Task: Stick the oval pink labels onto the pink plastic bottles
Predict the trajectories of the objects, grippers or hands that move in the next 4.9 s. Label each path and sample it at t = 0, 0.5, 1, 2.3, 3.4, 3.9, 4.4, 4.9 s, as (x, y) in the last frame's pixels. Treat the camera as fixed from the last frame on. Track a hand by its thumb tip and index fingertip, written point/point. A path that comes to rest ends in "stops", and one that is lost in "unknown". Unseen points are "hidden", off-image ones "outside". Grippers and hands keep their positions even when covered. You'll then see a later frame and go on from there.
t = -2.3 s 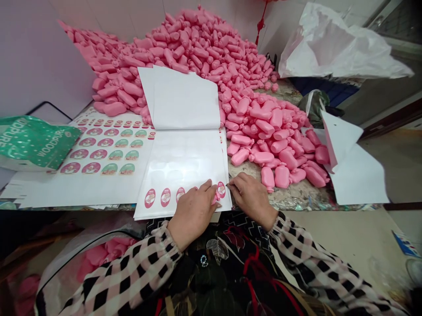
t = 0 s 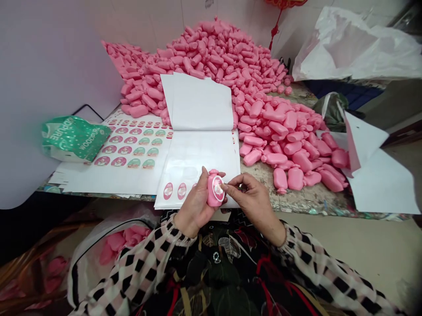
pink plastic bottle: (280, 180) (280, 180) (280, 180) (278, 178) (186, 226) (214, 203) (216, 214) (217, 216)
left hand: (206, 167)/(219, 174) (203, 167)/(219, 174) (222, 181)/(224, 174) (155, 241)/(161, 225) (196, 214)/(205, 210) (213, 207)/(217, 192) (214, 212)/(225, 197) (214, 214)/(229, 196)
right hand: (225, 186)/(230, 189) (223, 186)/(227, 189) (226, 187)/(228, 189) (280, 189)/(285, 181) (232, 187)/(232, 190) (231, 187)/(232, 189) (231, 189)/(230, 192) (227, 187)/(230, 193)

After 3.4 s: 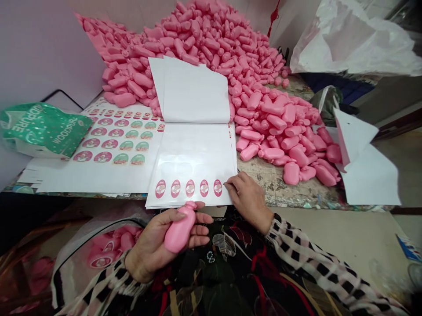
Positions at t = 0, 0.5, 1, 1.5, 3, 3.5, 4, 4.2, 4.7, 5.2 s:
pink plastic bottle: (180, 228) (210, 202) (212, 212) (212, 215) (196, 200) (197, 199) (201, 202) (203, 202) (182, 219) hidden
pink plastic bottle: (249, 152) (249, 152) (249, 152) (249, 152) (249, 152) (249, 152) (249, 152) (249, 152) (249, 152) (226, 167)
oval pink label: (218, 187) (218, 187) (218, 187) (218, 187) (203, 197) (203, 196) (206, 197) (207, 198) (182, 221) hidden
left hand: (191, 215)/(201, 209) (209, 205)/(213, 189) (210, 211)/(222, 194) (210, 212)/(226, 193) (188, 171)/(211, 179) (188, 172)/(212, 178) (214, 201)/(214, 185) (217, 203)/(216, 188) (194, 239)/(189, 203) (133, 247)/(137, 225)
right hand: (229, 184)/(229, 187) (228, 184)/(229, 186) (227, 186)/(227, 189) (224, 184)/(227, 190) (209, 195)/(213, 196) (209, 193)/(213, 196) (220, 187)/(223, 188) (220, 185)/(224, 183) (209, 188)/(213, 182) (248, 159)/(240, 155)

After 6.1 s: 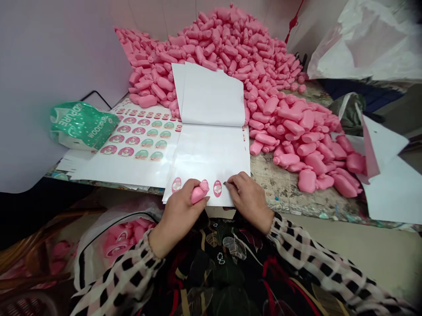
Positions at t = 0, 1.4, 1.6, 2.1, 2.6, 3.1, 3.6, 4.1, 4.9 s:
pink plastic bottle: (199, 192) (208, 192) (208, 191) (208, 191) (211, 190) (214, 197) (173, 217) hidden hidden
oval pink label: (218, 188) (216, 188) (222, 183) (212, 191) (211, 191) (215, 196) (174, 217) hidden hidden
small thin metal blade: (226, 183) hidden hidden hidden hidden (229, 183) (238, 179) hidden hidden
left hand: (207, 197)/(203, 189) (211, 198)/(211, 180) (212, 198)/(211, 182) (200, 172)/(215, 174) (204, 171)/(217, 172) (225, 205)/(222, 184) (183, 228)/(180, 196) (146, 237)/(149, 215) (202, 205)/(211, 194)
right hand: (229, 184)/(229, 185) (222, 186)/(225, 192) (229, 182)/(231, 187) (220, 188)/(223, 191) (218, 187)/(222, 191) (223, 187)/(228, 183) (228, 181)/(233, 184) (250, 143)/(255, 144) (249, 159)/(254, 144)

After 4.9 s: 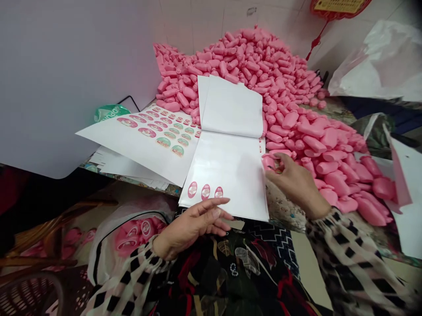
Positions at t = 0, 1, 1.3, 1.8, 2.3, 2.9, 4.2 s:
pink plastic bottle: (271, 162) (208, 196) (208, 196) (207, 196) (208, 196) (201, 194) (222, 205)
oval pink label: (218, 193) (218, 193) (218, 193) (218, 193) (217, 195) (228, 192) (224, 205)
left hand: (220, 212)/(228, 201) (210, 202)/(212, 185) (211, 201)/(212, 184) (212, 201)/(212, 184) (213, 201)/(214, 185) (208, 183)/(212, 177) (212, 179)/(233, 188)
right hand: (268, 171)/(273, 156) (230, 191)/(231, 194) (229, 191)/(230, 195) (229, 193)/(228, 197) (224, 194)/(227, 200) (236, 191)/(239, 197) (234, 206)/(237, 209)

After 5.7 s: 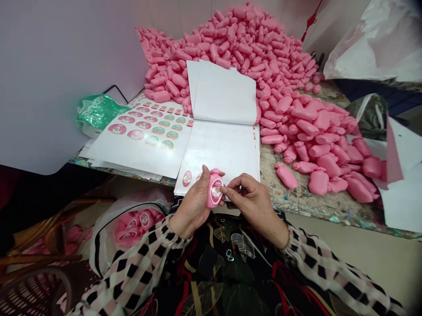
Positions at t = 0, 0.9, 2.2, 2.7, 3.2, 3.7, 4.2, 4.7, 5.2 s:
pink plastic bottle: (214, 190) (226, 201) hidden hidden hidden hidden hidden hidden hidden
pink plastic bottle: (286, 176) (286, 176) (286, 176) (287, 173) (269, 177) (177, 205) (187, 183) stops
oval pink label: (216, 190) (227, 200) hidden hidden hidden hidden hidden hidden hidden
small thin metal blade: hidden hidden hidden hidden hidden (217, 177) (207, 175) (207, 175) hidden
left hand: (205, 167)/(225, 175) (240, 204)/(232, 186) (143, 231)/(137, 222) (173, 227)/(173, 212) (229, 198)/(231, 183) (188, 190)/(188, 189) (194, 186)/(195, 175) (193, 186)/(194, 172) (192, 186)/(195, 171)
right hand: (226, 189)/(228, 193) (226, 183)/(232, 186) (261, 211)/(252, 206) (285, 179)/(287, 169) (261, 187)/(260, 170) (222, 180)/(216, 180) (210, 175)/(212, 179) (210, 175)/(211, 179) (207, 177)/(208, 182)

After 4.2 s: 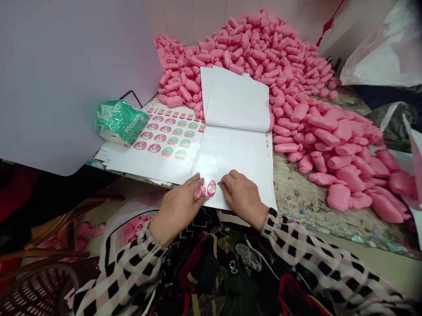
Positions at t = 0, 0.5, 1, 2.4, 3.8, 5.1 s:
pink plastic bottle: (200, 191) (200, 190) (199, 190) (211, 199) (151, 235) hidden
pink plastic bottle: (338, 197) (338, 197) (338, 197) (338, 197) (340, 195) (191, 206)
oval pink label: (211, 189) (211, 189) (211, 189) (214, 197) (148, 233) hidden
small thin metal blade: (220, 183) (219, 184) hidden hidden hidden (207, 180)
left hand: (206, 194)/(206, 182) (205, 194)/(206, 179) (204, 194)/(206, 178) (201, 171)/(222, 178) (151, 241)/(154, 226) (196, 211)/(200, 196)
right hand: (223, 183)/(224, 187) (223, 183)/(223, 188) (220, 186)/(221, 190) (223, 195)/(226, 198) (338, 193)/(351, 187) (209, 181)/(211, 183)

